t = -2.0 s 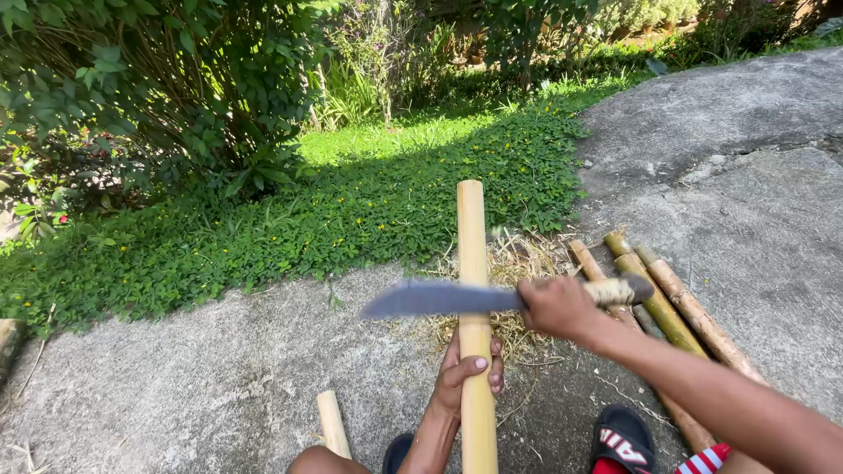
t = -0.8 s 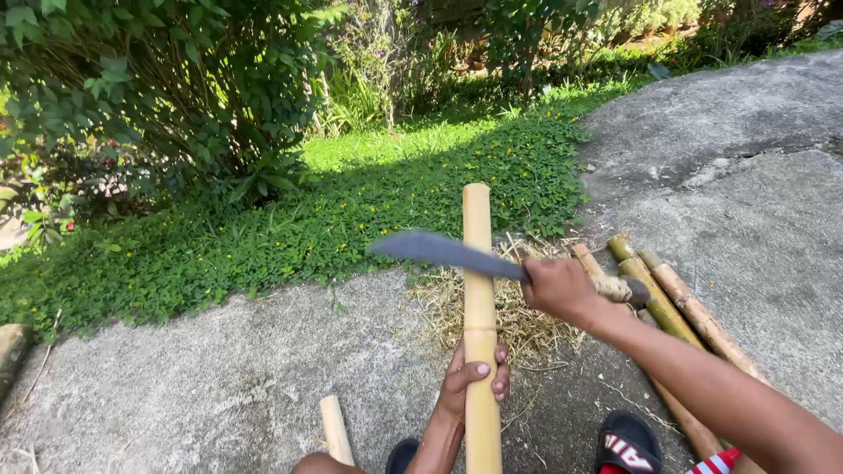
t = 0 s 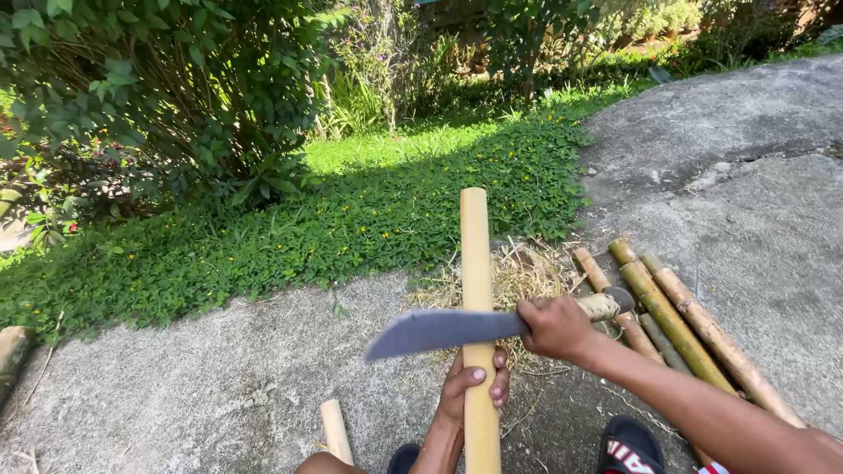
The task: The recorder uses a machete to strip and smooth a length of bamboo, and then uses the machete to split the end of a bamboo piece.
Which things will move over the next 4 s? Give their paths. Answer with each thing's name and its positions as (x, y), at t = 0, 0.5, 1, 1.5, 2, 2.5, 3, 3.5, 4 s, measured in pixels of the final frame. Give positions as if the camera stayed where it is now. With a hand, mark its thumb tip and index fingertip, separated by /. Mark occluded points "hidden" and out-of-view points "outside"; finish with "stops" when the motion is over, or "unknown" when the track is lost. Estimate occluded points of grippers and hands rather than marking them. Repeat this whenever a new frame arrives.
machete with wrapped handle: (490, 325) (493, 241) (504, 213) (514, 206) (550, 355) (562, 365) (553, 380) (555, 365) (470, 329)
long pale stripped bamboo pole: (479, 353) (479, 338) (481, 340) (487, 346) (471, 329) (484, 329) (454, 325) (463, 327) (474, 354)
left hand: (482, 371)/(492, 338) (481, 373)/(495, 343) (479, 378)/(498, 352) (487, 384)/(501, 354) (456, 261)/(476, 266) (500, 333)/(492, 310) (448, 277)/(445, 221) (444, 287)/(477, 308) (447, 296)/(483, 309)
right hand: (527, 321)/(528, 315) (516, 251)/(525, 253) (527, 233)/(536, 234) (536, 223)/(543, 231) (533, 390)/(542, 398) (542, 406)/(556, 412) (533, 420)/(542, 428) (538, 410)/(548, 417) (507, 315)/(508, 315)

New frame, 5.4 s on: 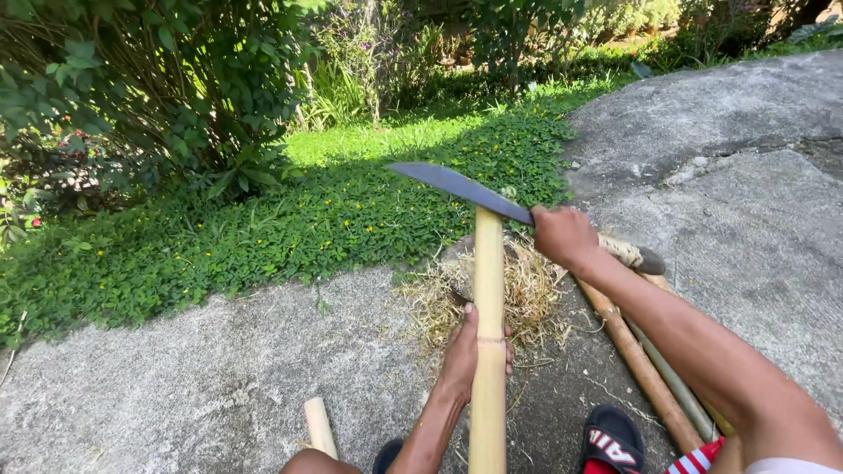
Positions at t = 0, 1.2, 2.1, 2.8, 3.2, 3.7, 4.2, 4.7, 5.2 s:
machete with wrapped handle: (507, 208) (524, 200) (499, 224) (499, 292) (514, 176) (498, 311) (517, 187) (501, 299) (514, 201)
left hand: (468, 305)/(502, 317) (472, 298)/(509, 317) (463, 306)/(500, 321) (470, 304)/(499, 315) (468, 306)/(508, 316) (485, 309)/(500, 317) (463, 302)/(500, 319) (490, 312)/(501, 319) (469, 303)/(505, 321)
right hand: (538, 220)/(538, 225) (547, 232)/(549, 234) (528, 219)/(536, 229) (538, 280)/(538, 281) (544, 191)/(542, 194) (538, 299)/(537, 297) (548, 202)/(549, 205) (535, 283)/(540, 285) (550, 220)/(548, 222)

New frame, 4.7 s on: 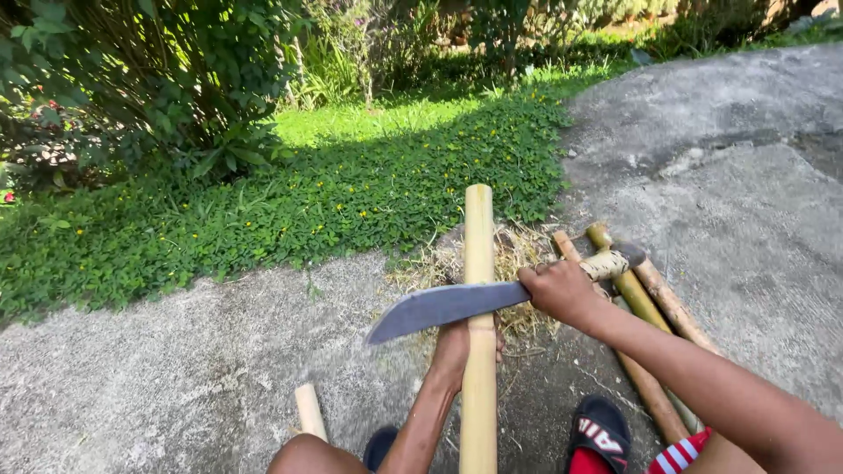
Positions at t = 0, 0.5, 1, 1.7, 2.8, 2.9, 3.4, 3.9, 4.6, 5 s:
machete with wrapped handle: (495, 296) (513, 197) (498, 299) (496, 312) (503, 279) (501, 276) (505, 277) (512, 202) (515, 203) (487, 318)
left hand: (484, 309)/(495, 317) (464, 299)/(499, 318) (482, 302)/(495, 312) (462, 296)/(497, 316) (461, 297)/(490, 312) (460, 296)/(485, 307) (458, 297)/(486, 312) (466, 305)/(492, 315) stops
right hand: (530, 281)/(535, 284) (549, 218)/(547, 220) (535, 287)/(539, 287) (531, 300)/(533, 298) (537, 275)/(538, 275) (536, 260)/(538, 261) (538, 272)/(542, 273) (542, 207)/(542, 210) (547, 211)/(545, 219) (524, 308)/(525, 303)

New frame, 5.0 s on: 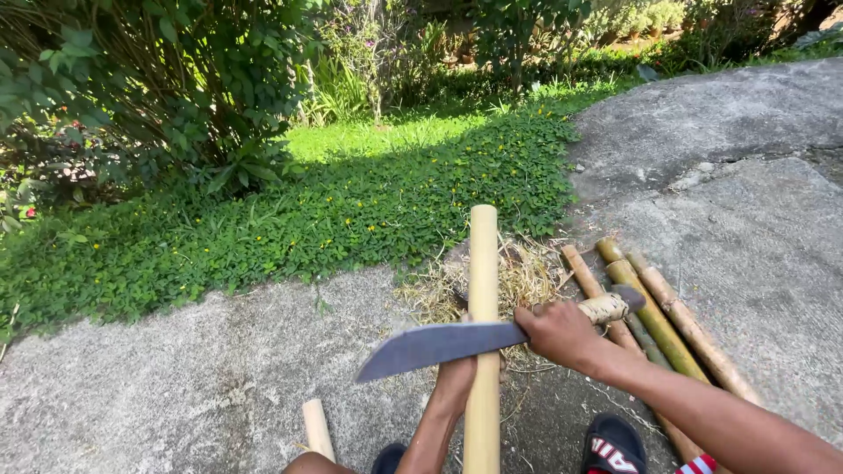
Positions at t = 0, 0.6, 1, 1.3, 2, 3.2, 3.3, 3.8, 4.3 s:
machete with wrapped handle: (493, 336) (523, 190) (496, 320) (510, 237) (494, 323) (499, 283) (505, 247) (499, 350) (536, 189)
left hand: (471, 319)/(497, 330) (473, 320)/(495, 323) (492, 333)/(499, 330) (476, 324)/(497, 327) (481, 330)/(499, 334) (476, 334)/(493, 326) (479, 336)/(497, 325) (470, 334)/(492, 340) (485, 345)/(500, 322)
right hand: (530, 327)/(531, 321) (548, 207)/(546, 209) (528, 313)/(535, 314) (542, 238)/(543, 244) (528, 316)/(531, 312) (533, 279)/(536, 283) (536, 250)/(540, 255) (530, 338)/(533, 335) (557, 215)/(558, 217)

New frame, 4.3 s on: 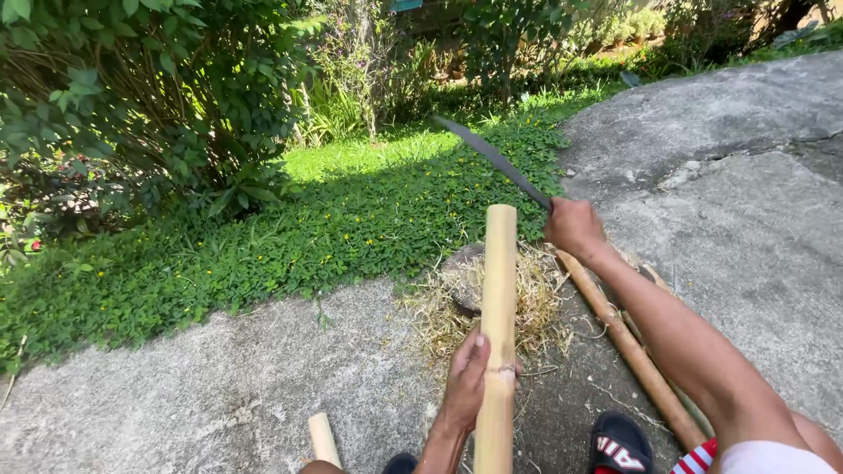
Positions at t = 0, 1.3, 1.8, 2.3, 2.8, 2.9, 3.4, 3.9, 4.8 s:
machete with wrapped handle: (529, 188) (515, 262) (500, 288) (507, 301) (492, 308) (498, 266) (489, 351) (508, 216) (508, 240)
long pale stripped bamboo pole: (498, 358) (483, 352) (486, 352) (481, 349) (480, 353) (483, 354) (478, 375) (487, 357) (484, 358)
left hand: (483, 338)/(498, 316) (468, 327)/(492, 321) (471, 330)/(496, 329) (465, 329)/(486, 318) (466, 332)/(487, 327) (470, 333)/(490, 324) (458, 330)/(479, 330) (470, 336)/(492, 327) (473, 335)/(492, 324)
right hand: (551, 213)/(552, 214) (538, 286)/(539, 287) (534, 285)/(536, 281) (531, 314)/(533, 311) (524, 301)/(527, 296) (531, 263)/(534, 271) (521, 344)/(521, 335) (531, 224)/(533, 227) (528, 247)/(533, 252)

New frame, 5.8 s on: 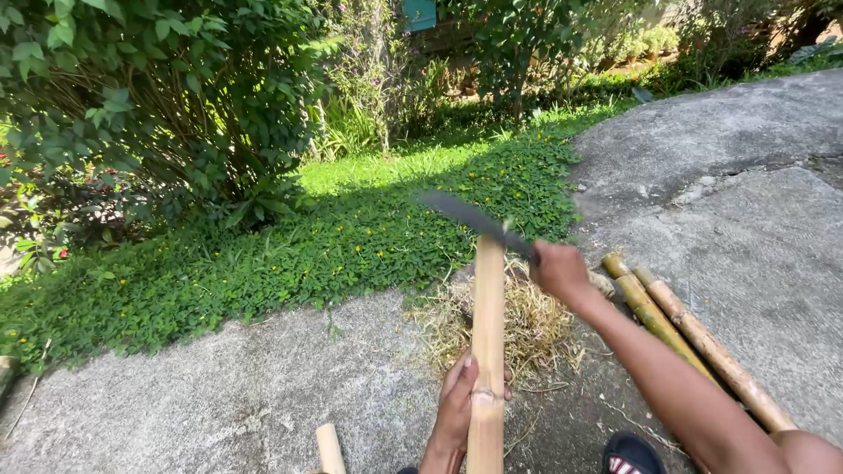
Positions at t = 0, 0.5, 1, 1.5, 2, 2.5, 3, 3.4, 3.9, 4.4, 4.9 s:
machete with wrapped handle: (514, 242) (486, 345) (514, 251) (560, 299) (499, 367) (504, 350) (501, 331) (507, 336) (503, 337) (499, 331) (498, 338)
long pale stripped bamboo pole: (489, 371) (476, 376) (483, 387) (456, 379) (475, 423) (483, 420) (479, 419) (479, 420) (478, 414) (481, 402) (484, 401)
left hand: (471, 357)/(494, 347) (467, 330)/(488, 334) (470, 345)/(492, 350) (432, 391)/(461, 369) (462, 320)/(470, 299) (469, 315)/(487, 297) (435, 302)/(482, 306) (428, 298)/(483, 304) (431, 299)/(484, 305) (441, 282)/(493, 290) (433, 276)/(491, 283)
right hand: (533, 252)/(538, 255) (518, 339)/(521, 332) (538, 266)/(540, 268) (553, 335)/(581, 339) (538, 361)/(537, 356) (537, 346)/(540, 341) (537, 322)/(540, 322) (536, 337)/(542, 335) (533, 325)/(536, 325) (534, 329)/(536, 327) (539, 324)/(531, 315)

